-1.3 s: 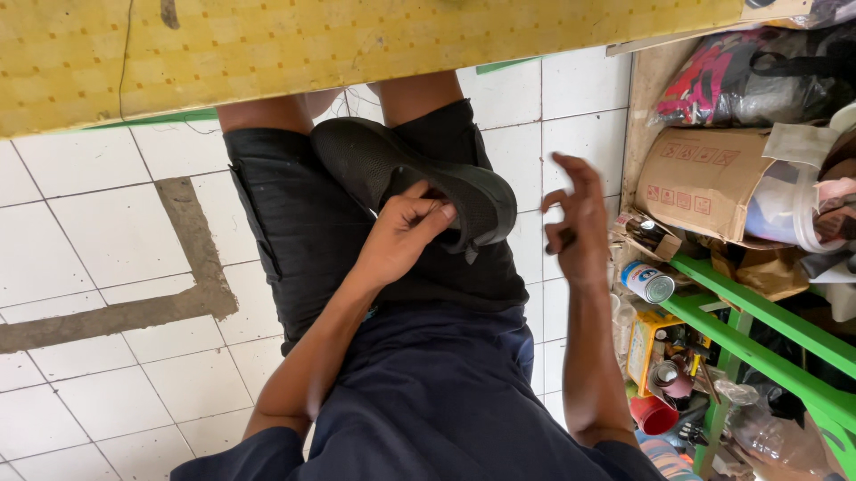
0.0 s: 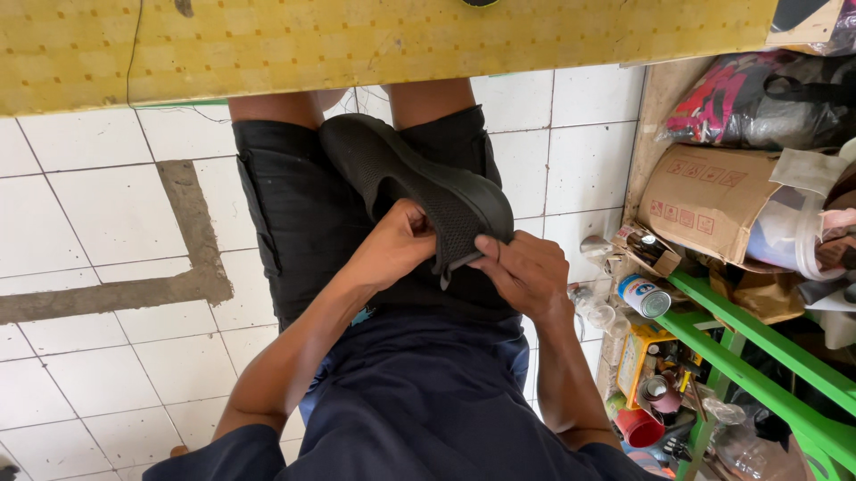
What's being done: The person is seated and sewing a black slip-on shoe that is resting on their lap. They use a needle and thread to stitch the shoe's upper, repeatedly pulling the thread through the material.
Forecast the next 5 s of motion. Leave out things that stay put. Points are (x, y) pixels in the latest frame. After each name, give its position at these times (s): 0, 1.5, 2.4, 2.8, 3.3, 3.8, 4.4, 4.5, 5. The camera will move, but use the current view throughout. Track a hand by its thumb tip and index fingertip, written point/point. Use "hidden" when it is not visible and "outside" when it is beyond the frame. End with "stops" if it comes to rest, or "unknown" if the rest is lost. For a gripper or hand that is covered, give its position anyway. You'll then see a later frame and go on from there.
black slip-on shoe: (425, 190) (418, 207) (419, 206) (419, 204) (423, 204) (419, 198) (422, 183) stops
stitching awl needle: hidden hidden (500, 258) (499, 259) (516, 259) (515, 253) (518, 232) hidden hidden
left hand: (469, 228)/(472, 231) (452, 244)/(455, 246) (471, 255)/(468, 256) (467, 256)/(464, 255) (483, 257)/(479, 258) (476, 238)/(466, 262) (465, 233)/(466, 233) (472, 223)/(481, 230) (473, 229)/(468, 261)
right hand: (469, 257)/(477, 234) (472, 277)/(520, 293) (511, 267)/(495, 256) (510, 265)/(495, 255) (512, 259)/(509, 259) (498, 246)/(510, 252) (529, 231)/(531, 241) stops

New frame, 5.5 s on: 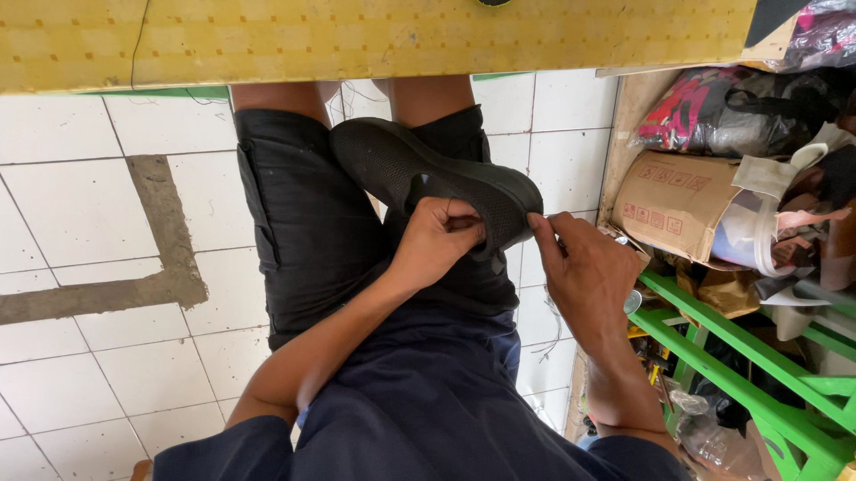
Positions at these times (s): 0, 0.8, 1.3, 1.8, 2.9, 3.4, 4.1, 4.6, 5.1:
black slip-on shoe: (439, 178) (437, 180) (430, 180) (429, 181) (431, 194) stops
stitching awl needle: hidden (593, 282) (562, 232) (589, 267) hidden hidden (509, 252) (563, 251) (509, 243)
left hand: (493, 220)/(495, 233) (491, 212)/(484, 226) (491, 223)/(488, 230) (474, 214)/(462, 201) (402, 190)/(409, 209) (469, 217)/(460, 232) (479, 222)/(464, 241) (471, 218)/(452, 241) (471, 220)/(450, 246)
right hand: (536, 216)/(549, 239) (590, 293)/(579, 199) (539, 205)/(532, 190) (589, 286)/(588, 288) (477, 243)/(534, 267) (470, 246)/(519, 280) (476, 245)/(499, 248) (548, 228)/(553, 201) (507, 248)/(502, 232)

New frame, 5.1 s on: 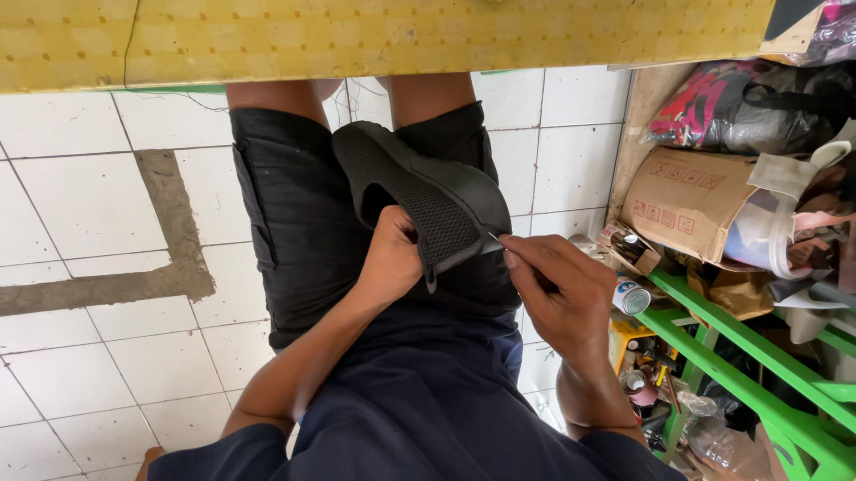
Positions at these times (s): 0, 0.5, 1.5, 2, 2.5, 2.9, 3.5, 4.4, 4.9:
black slip-on shoe: (424, 194) (425, 195) (422, 188) (427, 184) (429, 183) stops
stitching awl needle: (508, 249) (508, 249) (519, 234) (510, 228) (520, 245) (529, 259) (542, 281) (558, 255) (570, 238)
left hand: (470, 224)/(448, 250) (469, 224)/(444, 254) (455, 224)/(446, 251) (450, 219)/(447, 218) (460, 218)/(450, 253) (469, 221)/(472, 249) (482, 217)/(470, 253) (436, 192)/(425, 212) (450, 194)/(439, 210)
right hand: (506, 253)/(501, 236) (507, 245)/(496, 237) (504, 232)/(512, 234) (519, 228)/(519, 237) (525, 233)/(518, 241) (528, 221)/(531, 228) (556, 244)/(538, 255) (533, 231)/(535, 206) (523, 213)/(530, 209)

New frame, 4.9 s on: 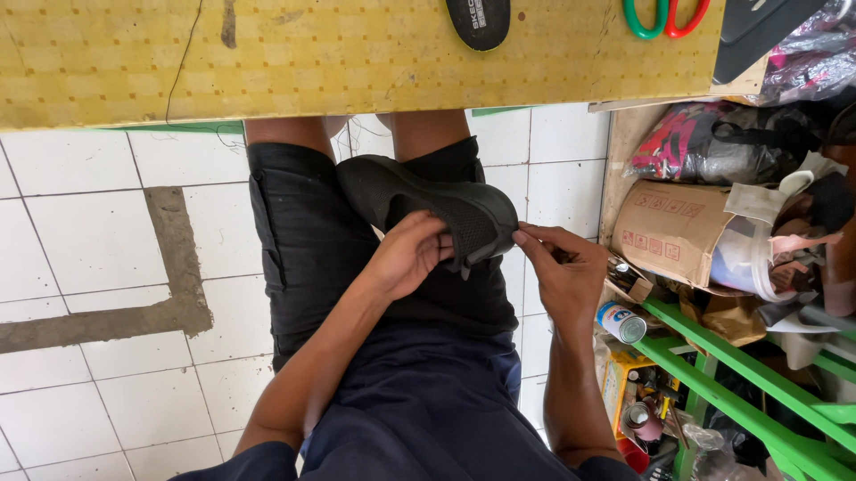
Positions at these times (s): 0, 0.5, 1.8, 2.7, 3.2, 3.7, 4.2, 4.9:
stitching awl needle: (558, 253) hidden hidden hidden (506, 253) (606, 219) (491, 256) (497, 255)
left hand: (448, 215)/(438, 230) (460, 228)/(471, 202) (400, 181)/(403, 208) (462, 225)/(455, 241) (453, 226)/(437, 251) (453, 235)/(442, 257) (454, 249)/(440, 273) (461, 254)/(446, 280)
right hand: (514, 231)/(521, 227) (545, 294)/(541, 323) (476, 250)/(519, 289) (472, 250)/(498, 230) (473, 248)/(499, 256) (595, 200)/(612, 169) (490, 256)/(482, 252) (499, 255)/(485, 248)

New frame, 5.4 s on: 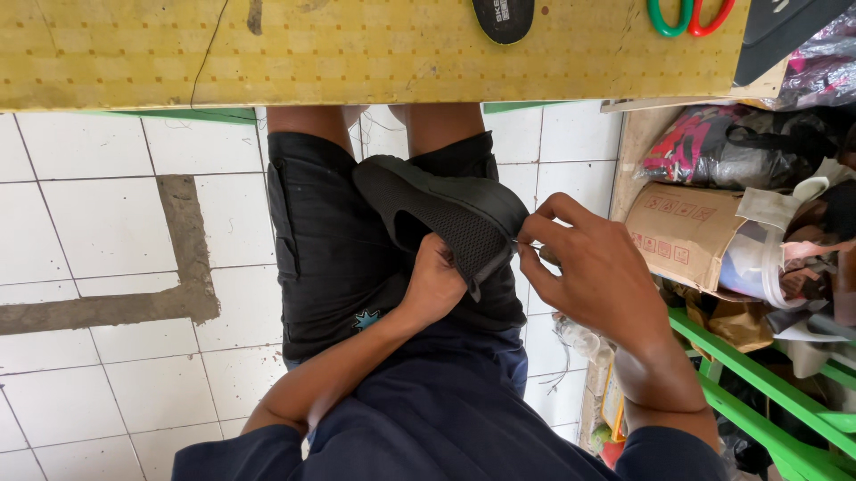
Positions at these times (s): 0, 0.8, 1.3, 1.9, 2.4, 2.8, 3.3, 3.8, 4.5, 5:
black slip-on shoe: (447, 214) (452, 201) (452, 209) (457, 202) (455, 202) (450, 210) (451, 206) (460, 201) (452, 192) (454, 192)
stitching awl needle: (535, 249) (536, 230) hidden hidden hidden hidden hidden (570, 217) (551, 276) (617, 248)
left hand: (497, 244)/(481, 272) (447, 215)/(451, 218) (491, 235)/(475, 266) (481, 235)/(491, 243) (440, 222)/(443, 226) (490, 233)/(489, 240) (484, 230)/(482, 243) (493, 224)/(489, 246) (442, 201)/(423, 230) (432, 214)/(411, 240)
right hand: (526, 244)/(523, 246) (552, 230)/(547, 240) (547, 242)/(537, 247) (541, 226)/(541, 227) (541, 236)/(544, 239) (531, 244)/(533, 248) (531, 233)/(533, 241) (576, 217)/(577, 207) (590, 209)/(577, 223) (561, 240)/(559, 222)

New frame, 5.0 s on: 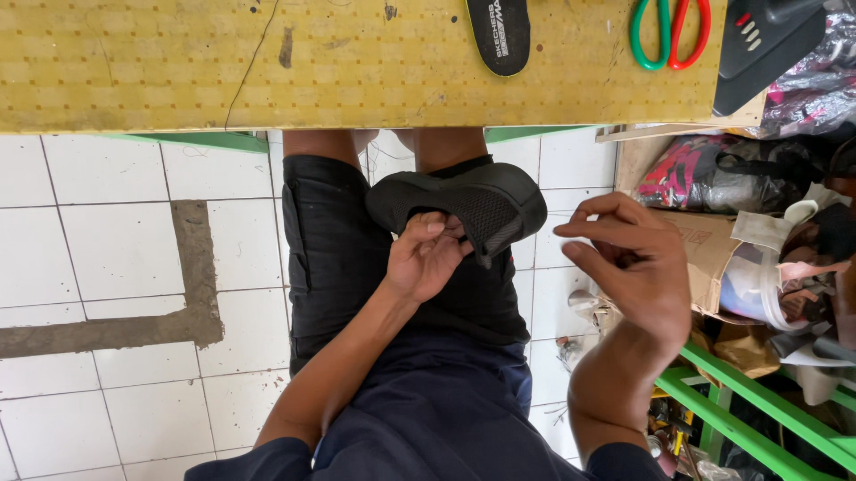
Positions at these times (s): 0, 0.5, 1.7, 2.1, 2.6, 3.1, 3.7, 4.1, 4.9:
black slip-on shoe: (461, 207) (457, 210) (453, 221) (446, 228) (444, 225) (446, 228) (442, 238) stops
stitching awl needle: (615, 254) (573, 225) hidden hidden hidden hidden hidden hidden hidden
left hand: (441, 227)/(422, 252) (442, 233)/(422, 258) (406, 224)/(406, 239) (394, 231)/(395, 243) (438, 245)/(431, 268) (448, 227)/(427, 257) (451, 262)/(445, 278) (433, 265)/(432, 271) (458, 259)/(435, 280)
right hand: (563, 248)/(561, 230) (533, 191)/(527, 193) (552, 274)/(557, 252) (481, 267)/(504, 254) (470, 261)/(517, 235) (468, 267)/(514, 291) (467, 273)/(519, 300) (471, 265)/(520, 292) (544, 269)/(529, 245)

